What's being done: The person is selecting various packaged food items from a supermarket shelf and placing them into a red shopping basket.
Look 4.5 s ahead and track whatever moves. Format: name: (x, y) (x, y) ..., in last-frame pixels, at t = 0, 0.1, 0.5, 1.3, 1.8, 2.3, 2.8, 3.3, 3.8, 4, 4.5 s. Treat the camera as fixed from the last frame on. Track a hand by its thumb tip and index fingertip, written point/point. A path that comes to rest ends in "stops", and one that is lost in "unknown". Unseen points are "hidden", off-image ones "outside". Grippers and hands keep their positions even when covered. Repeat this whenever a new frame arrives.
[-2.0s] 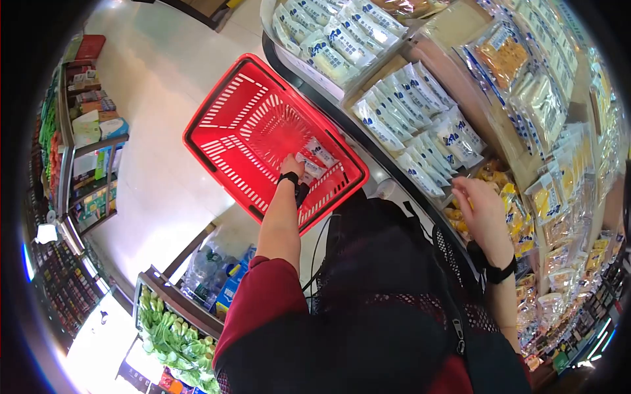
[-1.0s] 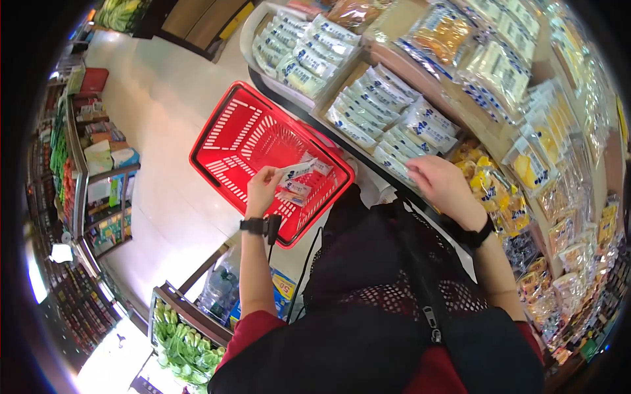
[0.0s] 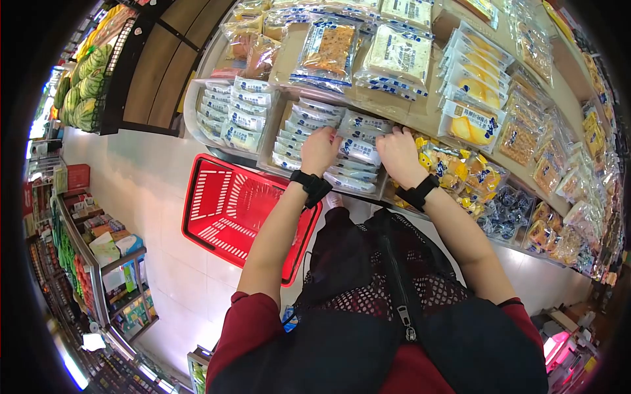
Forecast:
small white and blue snack packet: (359, 150) (358, 151) (358, 165) stops
small white and blue snack packet: (295, 212) (295, 212) (295, 212) (308, 213) (289, 220) (311, 220) (350, 168) (352, 177) stops
left hand: (339, 137)/(333, 134) (336, 141)/(332, 132) (253, 200)/(253, 195) (299, 213)/(289, 209) (281, 225)/(279, 226) (283, 220)/(288, 219) (326, 159)/(321, 158) (308, 169)/(304, 155) (278, 246)/(272, 245) (285, 248)/(282, 244) (288, 248)/(286, 247)
right hand: (384, 147)/(383, 146) (385, 147)/(386, 146) (371, 180)/(374, 176) (378, 203)/(376, 197) (366, 205)/(364, 201) (342, 216)/(334, 201) (376, 171)/(374, 168) (380, 173)/(379, 167) (360, 194)/(359, 191) (362, 199)/(362, 195) (374, 200)/(373, 196)

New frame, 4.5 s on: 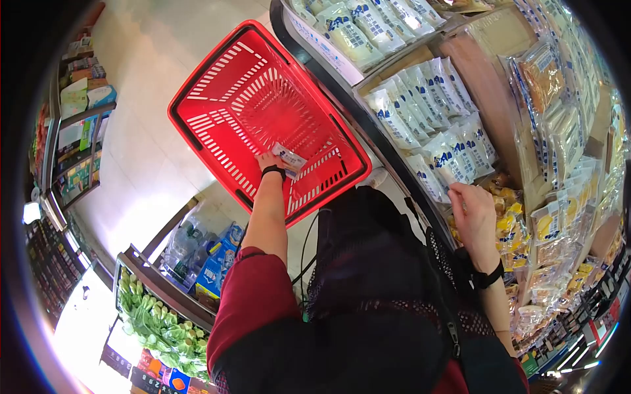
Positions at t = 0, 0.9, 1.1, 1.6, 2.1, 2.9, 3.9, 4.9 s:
small white and blue snack packet: (284, 167) (346, 195) (440, 228) (449, 153) (435, 154) stops
small white and blue snack packet: (290, 156) hidden hidden hidden hidden (291, 157) (389, 127) (425, 160)
left hand: (278, 162)/(274, 159) (321, 189)/(319, 176) (395, 207)/(397, 185) (422, 131)/(422, 113) (402, 109)/(407, 84) (286, 155)/(273, 140) (358, 98)/(358, 95) (410, 36)/(413, 22)
right hand: (454, 193)/(456, 188) (422, 220)/(427, 182) (439, 222)/(442, 200) (468, 166)/(468, 165) (462, 173)/(469, 169) (449, 198)/(449, 191) (428, 164)/(425, 137) (524, 193)/(530, 177)

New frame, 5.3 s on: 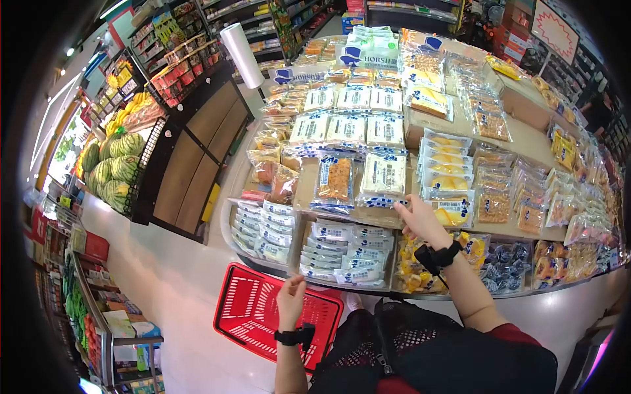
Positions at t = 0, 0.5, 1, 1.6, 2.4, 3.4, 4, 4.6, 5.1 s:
square white toast packet: (385, 175) (390, 173) (370, 306) (299, 319) (324, 299) (315, 305) stops
square white toast packet: hidden hidden (398, 177) (398, 177) (398, 177) (396, 193) (330, 312) (300, 317) (319, 308)
left hand: (303, 283)/(301, 278) (329, 288)/(328, 282) (361, 315)/(360, 299) (300, 325)/(298, 322) (328, 299)/(326, 298) (300, 299)/(303, 292) (326, 315)/(325, 297) (305, 321)/(306, 317) (330, 315)/(324, 315)
right hand: (397, 207)/(405, 201) (407, 190)/(407, 196) (406, 308)/(404, 306) (389, 296)/(386, 295) (406, 260)/(407, 256) (420, 202)/(416, 200) (373, 300)/(359, 288) (383, 293)/(378, 291) (406, 299)/(403, 297)

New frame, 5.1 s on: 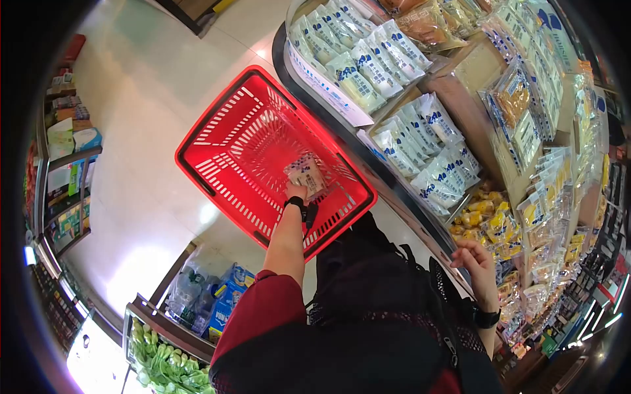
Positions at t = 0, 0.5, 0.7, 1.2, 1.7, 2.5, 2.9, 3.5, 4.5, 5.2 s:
square white toast packet: (305, 175) (311, 173) (310, 173) (306, 174) (311, 168) (359, 204) (359, 204) (359, 204) hidden hidden
square white toast packet: (525, 138) (525, 138) (525, 138) (525, 138) (525, 138) (525, 138) (535, 170) (312, 179) (309, 161) (307, 165)
left hand: (304, 185)/(295, 180) (311, 181)/(305, 185) (304, 180)/(302, 184) (297, 180)/(299, 180) (314, 178)/(301, 175) (274, 188)/(272, 178) (371, 192)/(373, 182) (291, 182)/(299, 167) (298, 168)/(294, 168) (273, 194)/(273, 187)
right hand: (463, 250)/(457, 243) (464, 246)/(457, 238) (465, 246)/(458, 238) (463, 248)/(456, 240) (462, 244)/(456, 236) (512, 145)/(531, 129) (534, 193)/(538, 179) (463, 244)/(466, 225) (476, 231)/(477, 219) (488, 87)/(491, 83)

